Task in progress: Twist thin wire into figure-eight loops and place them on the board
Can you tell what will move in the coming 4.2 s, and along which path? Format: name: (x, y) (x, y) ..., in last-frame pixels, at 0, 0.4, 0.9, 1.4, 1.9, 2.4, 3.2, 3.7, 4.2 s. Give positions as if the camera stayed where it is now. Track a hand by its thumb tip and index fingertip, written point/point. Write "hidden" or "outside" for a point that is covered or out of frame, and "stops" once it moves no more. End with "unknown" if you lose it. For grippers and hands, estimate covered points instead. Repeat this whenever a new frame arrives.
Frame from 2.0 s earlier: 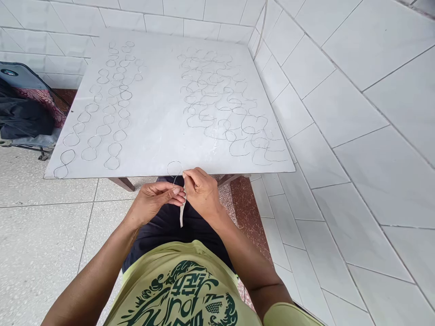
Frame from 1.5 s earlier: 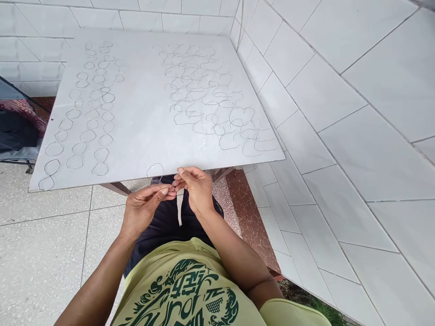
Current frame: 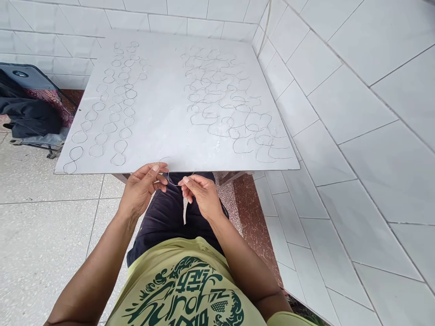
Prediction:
thin wire loop: (171, 178) (170, 181) (177, 189) (173, 189) (175, 180) (174, 176) (167, 176) (172, 176) (175, 162)
left hand: (161, 167)/(166, 168) (164, 172)/(165, 175) (174, 206)/(180, 195) (171, 199)/(170, 193) (158, 180)/(165, 179) (163, 167)/(160, 177) (157, 151)/(168, 159) (172, 161)/(171, 167) (172, 150)/(174, 148)
right hand: (185, 177)/(180, 185) (182, 179)/(178, 185) (174, 185)/(173, 188) (169, 191)/(171, 190) (179, 181)/(183, 179) (181, 180)/(185, 179) (184, 176)/(185, 181) (180, 178)/(182, 181) (190, 157)/(185, 165)

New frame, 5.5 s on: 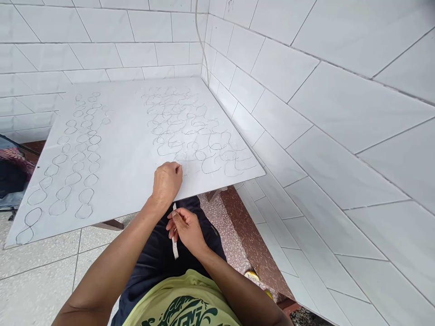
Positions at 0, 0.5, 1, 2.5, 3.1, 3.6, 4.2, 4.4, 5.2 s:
thin wire loop: (103, 110) (103, 110) hidden (150, 194) (156, 206) (152, 218) (160, 225) (161, 220) (153, 220)
left hand: (178, 168)/(181, 176) (172, 175)/(169, 177) (118, 129)/(111, 125) (149, 221)/(161, 209) (150, 229)/(160, 222) (146, 221)/(144, 216) (159, 233)/(164, 221) (157, 230)/(163, 225) (154, 228)/(156, 220)
right hand: (171, 212)/(169, 219) (173, 220)/(173, 227) (169, 232)/(171, 241) (158, 208)/(157, 219) (164, 209)/(161, 222) (165, 219)/(161, 223) (159, 229)/(173, 241) (163, 227)/(169, 241) (166, 206)/(164, 224)

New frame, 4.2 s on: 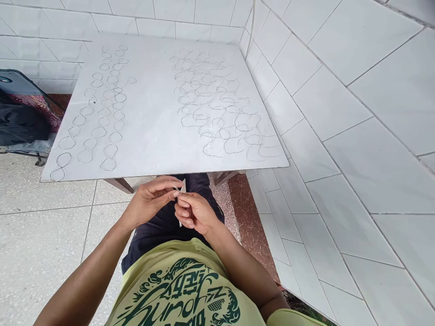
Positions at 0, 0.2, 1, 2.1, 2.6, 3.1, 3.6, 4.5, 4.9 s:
thin wire loop: (178, 187) (179, 184) (172, 181) (167, 184) (163, 188) (157, 186) (151, 188) (158, 186) (156, 189)
left hand: (177, 195)/(181, 186) (174, 192)/(180, 189) (169, 191)/(172, 185) (163, 184)/(165, 183) (155, 179)/(160, 181) (149, 180)/(152, 193) (143, 181)/(139, 198) (155, 174)/(160, 180) (159, 175)/(163, 182)
right hand: (177, 192)/(187, 205) (179, 191)/(182, 205) (184, 173)/(178, 190) (173, 181)/(171, 193) (171, 187)/(173, 198) (169, 190)/(166, 202) (165, 196)/(168, 207) (167, 193)/(166, 205) (162, 201)/(162, 215)

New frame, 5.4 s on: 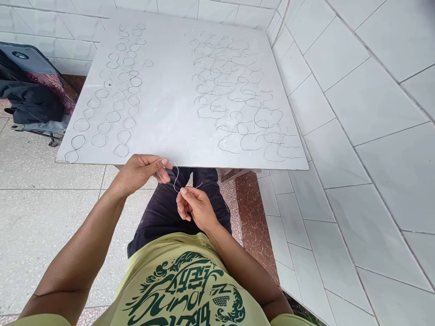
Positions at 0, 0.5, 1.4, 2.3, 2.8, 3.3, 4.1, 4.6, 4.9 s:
thin wire loop: (176, 180) (181, 176) (177, 180) (180, 178) (185, 175) (183, 168) (203, 122) (206, 124) (203, 126)
left hand: (171, 161)/(172, 169) (172, 162)/(177, 165) (178, 192)/(180, 190) (185, 184)/(183, 184) (186, 178)/(184, 178) (183, 168)/(181, 169) (190, 124)/(193, 128) (197, 125)/(194, 127) (163, 108)/(162, 112)
right hand: (182, 189)/(179, 202) (186, 186)/(184, 198) (182, 189)/(182, 206) (190, 181)/(190, 194) (196, 177)/(191, 187) (195, 176)/(187, 185) (188, 197)/(185, 207) stops

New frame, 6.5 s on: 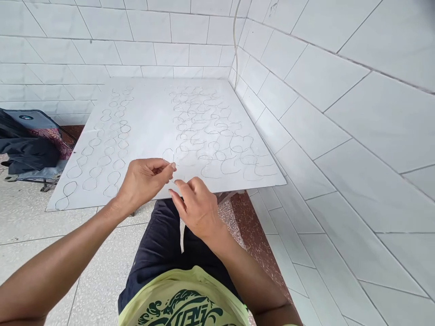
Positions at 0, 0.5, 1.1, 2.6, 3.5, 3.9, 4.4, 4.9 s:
thin wire loop: (170, 159) (174, 185) (176, 188) (162, 201) (163, 209) (166, 214) (168, 221) (169, 216)
left hand: (174, 166)/(172, 177) (179, 196)/(175, 199) (177, 196)/(179, 195) (166, 212)/(168, 208) (167, 219)/(171, 210) (166, 226)/(172, 215) (161, 216)/(168, 208) (160, 197)/(168, 203)
right hand: (176, 191)/(177, 184) (180, 200)/(180, 207) (186, 196)/(186, 204) (180, 205)/(175, 218) (179, 214)/(179, 218) (179, 218)/(181, 224) (182, 217)/(183, 222) (192, 216)/(193, 215)

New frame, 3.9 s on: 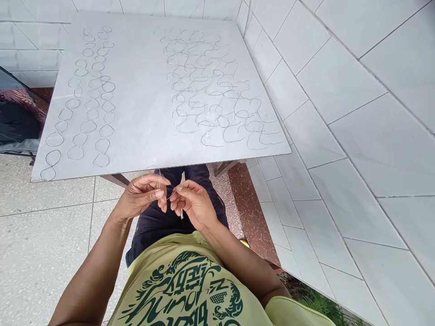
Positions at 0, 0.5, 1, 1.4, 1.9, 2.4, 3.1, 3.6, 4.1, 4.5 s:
thin wire loop: (162, 183) (165, 190) (167, 184) (169, 177) (169, 174) (169, 173) (170, 170) (171, 169) (170, 167) (167, 166)
left hand: (163, 194)/(169, 184) (157, 185)/(164, 177) (155, 166)/(164, 172) (166, 166)/(172, 171) (161, 173)/(165, 176) (156, 167)/(161, 169) (162, 164)/(165, 160) (163, 162)/(164, 159) (161, 164)/(163, 160) (158, 159)/(160, 158)
right hand: (177, 187)/(179, 193) (180, 186)/(181, 191) (190, 185)/(191, 184) (171, 185)/(168, 184) (169, 186)/(164, 182) (168, 185)/(164, 179) (168, 182)/(168, 177) (170, 182)/(170, 176) (172, 180)/(171, 166) (171, 179)/(169, 167)

